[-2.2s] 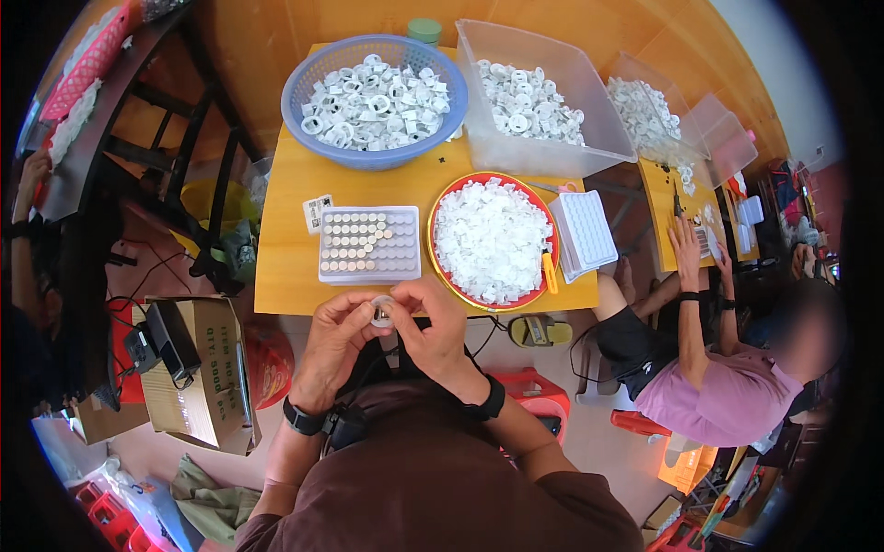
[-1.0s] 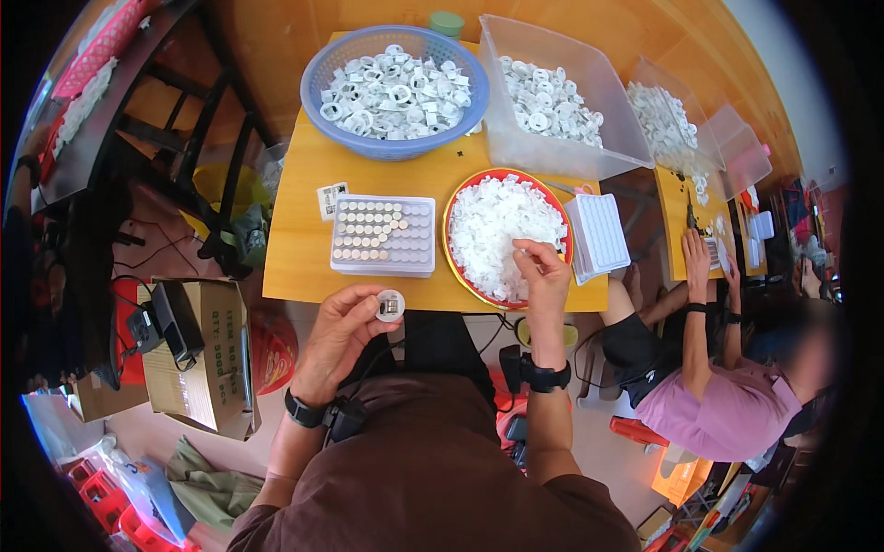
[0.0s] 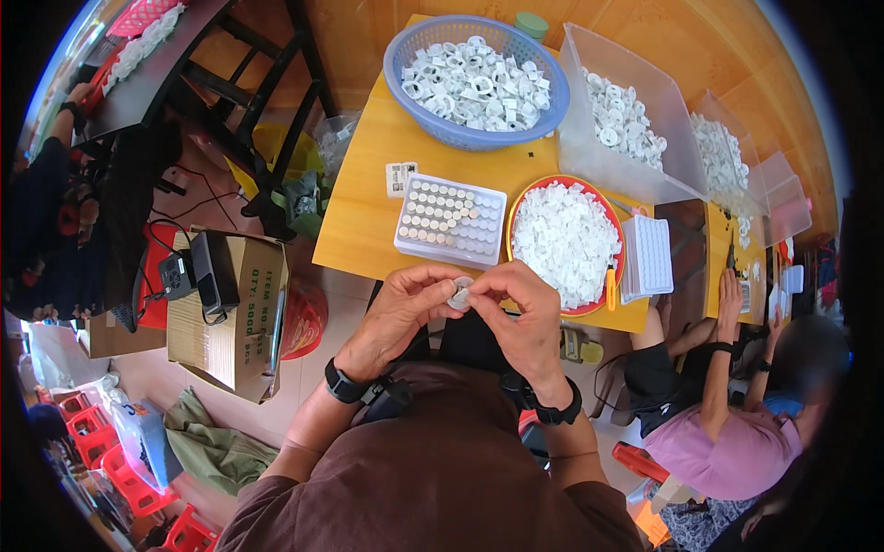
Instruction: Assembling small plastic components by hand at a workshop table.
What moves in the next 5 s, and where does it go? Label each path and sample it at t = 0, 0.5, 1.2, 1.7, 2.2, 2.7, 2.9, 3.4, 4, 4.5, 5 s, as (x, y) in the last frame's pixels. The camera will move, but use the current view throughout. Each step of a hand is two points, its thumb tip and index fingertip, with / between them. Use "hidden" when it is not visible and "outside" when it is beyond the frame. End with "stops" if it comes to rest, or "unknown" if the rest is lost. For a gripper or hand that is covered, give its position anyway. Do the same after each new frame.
round white plastic light housing: (460, 294) (462, 295) (468, 289) (465, 283) (475, 285) (480, 289) (480, 285) (477, 280) (527, 233) hidden hidden
left hand: (448, 282)/(463, 278) (453, 286)/(466, 278) (466, 290)/(473, 276) (461, 280)/(467, 270) (461, 293)/(474, 265) (462, 299)/(479, 272) (461, 294)/(475, 269) (467, 292)/(470, 281) (463, 281)/(458, 245) (413, 265)/(420, 255) (393, 268)/(402, 259)
right hand: (475, 299)/(476, 290) (476, 296)/(474, 290) (476, 293)/(481, 283) (472, 287)/(478, 278) (488, 290)/(488, 274) (488, 296)/(486, 276) (489, 295)/(490, 276) (487, 294)/(493, 288) (533, 246)/(539, 237) (567, 141)/(566, 131) (510, 112)/(510, 103)

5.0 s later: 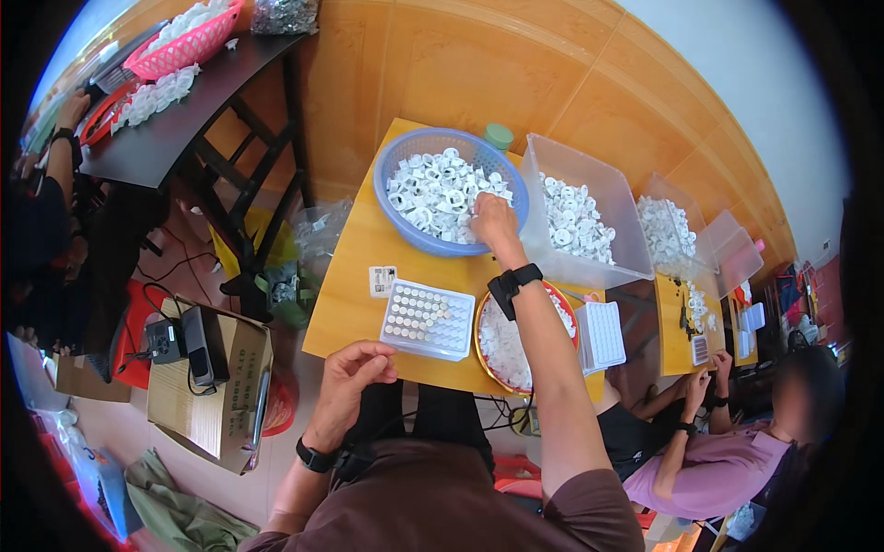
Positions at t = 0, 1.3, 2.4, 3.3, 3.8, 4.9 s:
round white plastic light housing: (478, 207) (435, 346) (396, 344) (423, 360) (418, 359) (400, 355)
silver button cell battery: hidden hidden (442, 313) (426, 358) (419, 360) (400, 357)
left hand: (381, 359)/(388, 351) (420, 343)/(435, 328) (377, 337)/(397, 328) (415, 355)/(425, 345) (407, 351)/(420, 344) (384, 345)/(401, 340)
right hand: (477, 219)/(477, 211) (455, 344)/(450, 332) (451, 317)/(453, 313) (435, 368)/(433, 360) (439, 367)/(438, 359) (443, 326)/(441, 322)

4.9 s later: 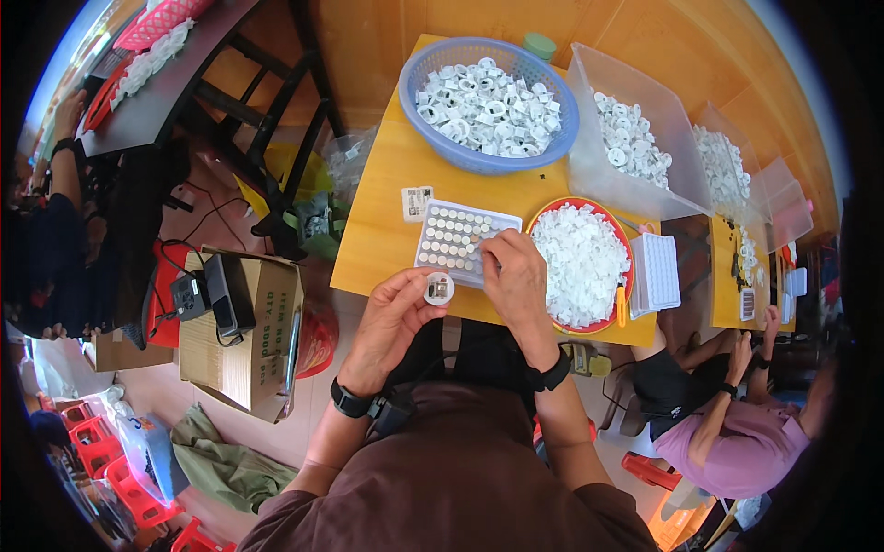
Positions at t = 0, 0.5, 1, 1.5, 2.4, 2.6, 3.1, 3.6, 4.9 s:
round white plastic light housing: (438, 288) (454, 291) (456, 291) (457, 295) (483, 303) (484, 301) (483, 301) (451, 293) (499, 301)
silver button cell battery: (477, 244) (471, 285) (460, 289) (461, 297) (487, 303) (492, 299) (499, 291) (498, 261) (499, 263)
left hand: (418, 277)/(439, 271) (437, 280)/(454, 273) (445, 281)/(458, 272) (450, 285)/(461, 279) (474, 293)/(488, 289) (470, 289)/(487, 285) (465, 289)/(484, 286) (431, 282)/(448, 280) (504, 311)/(508, 290)
right hand: (488, 254)/(486, 248) (481, 290)/(485, 282) (472, 298)/(470, 287) (473, 305)/(470, 288) (502, 304)/(504, 298) (502, 303)/(507, 297) (506, 295)/(518, 288) (503, 265)/(508, 258) (516, 292)/(492, 289)

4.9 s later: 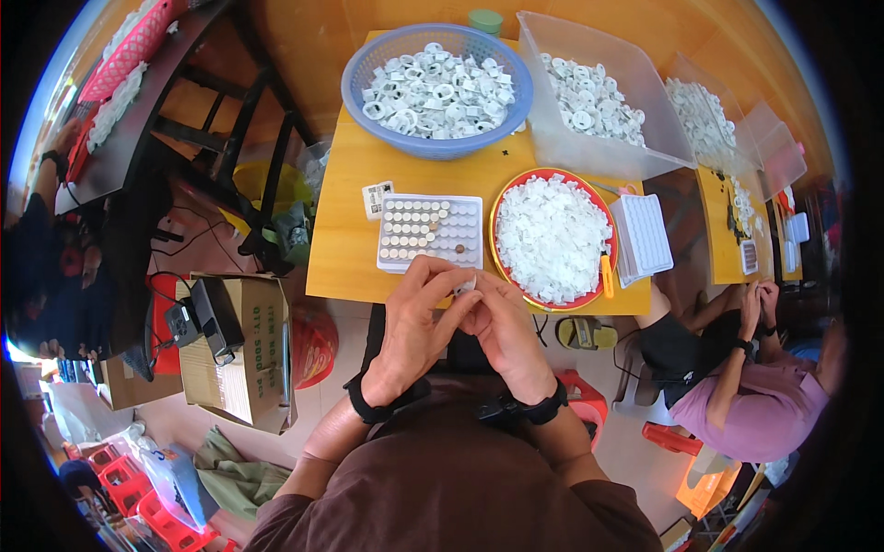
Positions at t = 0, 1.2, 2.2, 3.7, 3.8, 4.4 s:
round white plastic light housing: (464, 287) (449, 293) (444, 287) (433, 292) stops
silver button cell battery: (460, 248) (460, 248) (460, 248) (434, 292) (434, 292) (436, 299)
left hand: (470, 297)/(470, 275) (434, 287)/(449, 274) (422, 278)/(443, 269) (417, 284)/(433, 275) (416, 285)/(433, 276) (424, 291)/(435, 281)
right hand: (482, 275)/(457, 276) (465, 299)/(469, 295) (480, 313)/(468, 293) (449, 293)/(450, 285) (449, 295)/(450, 287) (449, 301)/(452, 293)

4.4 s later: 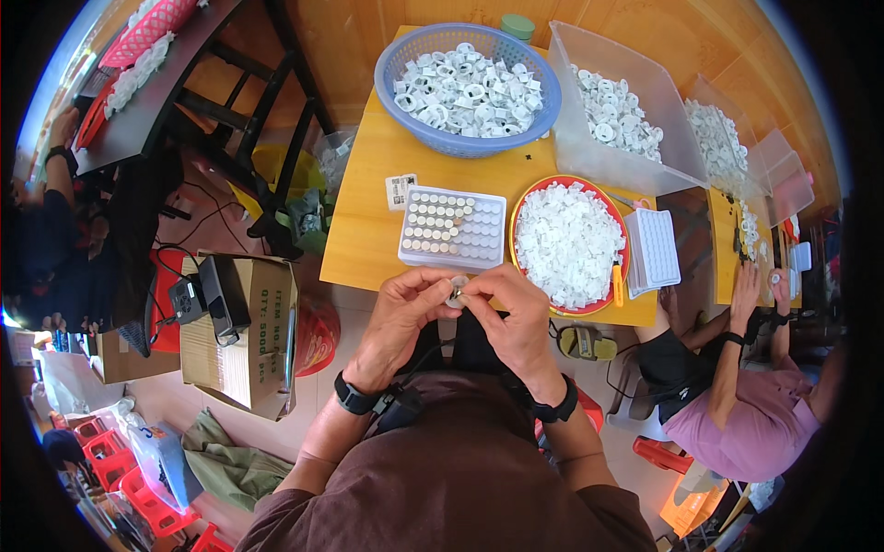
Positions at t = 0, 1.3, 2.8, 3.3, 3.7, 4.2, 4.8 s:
round white plastic light housing: (457, 291) (477, 287) (476, 288) (476, 291) (478, 288) (477, 291) (480, 297)
silver button cell battery: (457, 293) (477, 288) hidden hidden hidden hidden hidden
small white plastic cover: hidden hidden (574, 260) (533, 269) (532, 264) (498, 289) (483, 295)
left hand: (445, 284)/(456, 276) (465, 277)/(477, 270) (459, 274)/(472, 268) (458, 278)/(475, 272) (458, 276)/(475, 270) (462, 277)/(477, 273) (470, 286)/(483, 279)
right hand: (468, 296)/(473, 288) (487, 287)/(497, 274) (575, 262)/(575, 252) (536, 273)/(536, 258) (534, 270)/(531, 261) (505, 291)/(502, 276) (491, 300)/(492, 288)

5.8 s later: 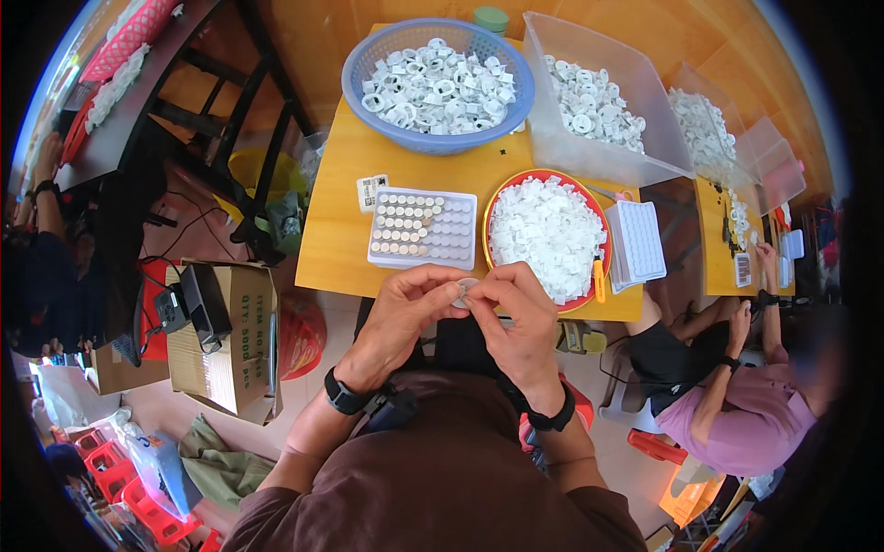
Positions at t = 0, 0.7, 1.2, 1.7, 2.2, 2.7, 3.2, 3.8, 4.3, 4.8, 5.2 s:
round white plastic light housing: (464, 294) (461, 292) (452, 280) (453, 285) (458, 282) (459, 279) (458, 270) hidden hidden hidden hidden
left hand: (456, 285)/(469, 277) (457, 293)/(465, 282) (441, 276)/(447, 265) (444, 297)/(451, 268) (441, 295)/(448, 269) (446, 290)/(457, 265) (442, 287)/(445, 253) unknown
right hand: (477, 298)/(478, 291) (469, 295)/(473, 288) (460, 289)/(461, 274) (464, 293)/(464, 275) (467, 293)/(473, 275) (468, 291)/(475, 281) (471, 282)/(478, 272) (691, 183)/(692, 167) (616, 221)/(616, 208) (587, 230)/(587, 216) (579, 238)/(580, 224)

